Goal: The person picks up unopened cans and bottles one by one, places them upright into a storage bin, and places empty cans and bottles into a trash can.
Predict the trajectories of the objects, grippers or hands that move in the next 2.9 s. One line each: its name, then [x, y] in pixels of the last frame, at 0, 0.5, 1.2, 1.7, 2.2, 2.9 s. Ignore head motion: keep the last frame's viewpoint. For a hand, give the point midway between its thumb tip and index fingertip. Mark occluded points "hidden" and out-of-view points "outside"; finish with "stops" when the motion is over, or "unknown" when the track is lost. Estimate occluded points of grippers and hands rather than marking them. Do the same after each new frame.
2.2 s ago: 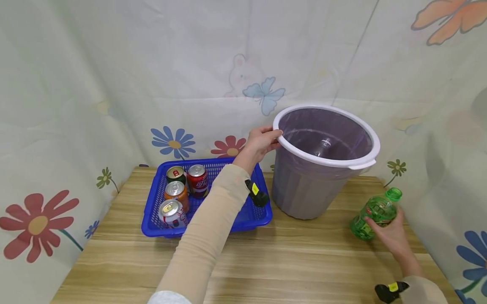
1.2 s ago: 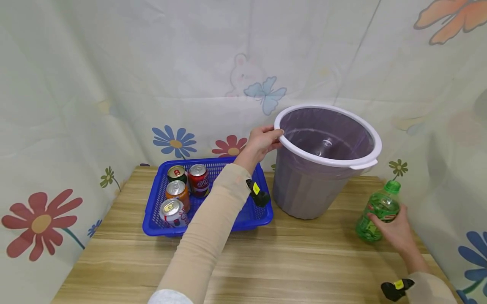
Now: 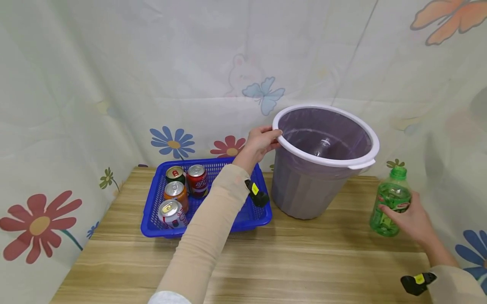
green plastic tea bottle: [391, 203] [398, 196] [403, 184] [408, 174] [412, 164] [415, 146]
right hand: [390, 196] [389, 190] [392, 179] [393, 172] [403, 163] [399, 148]

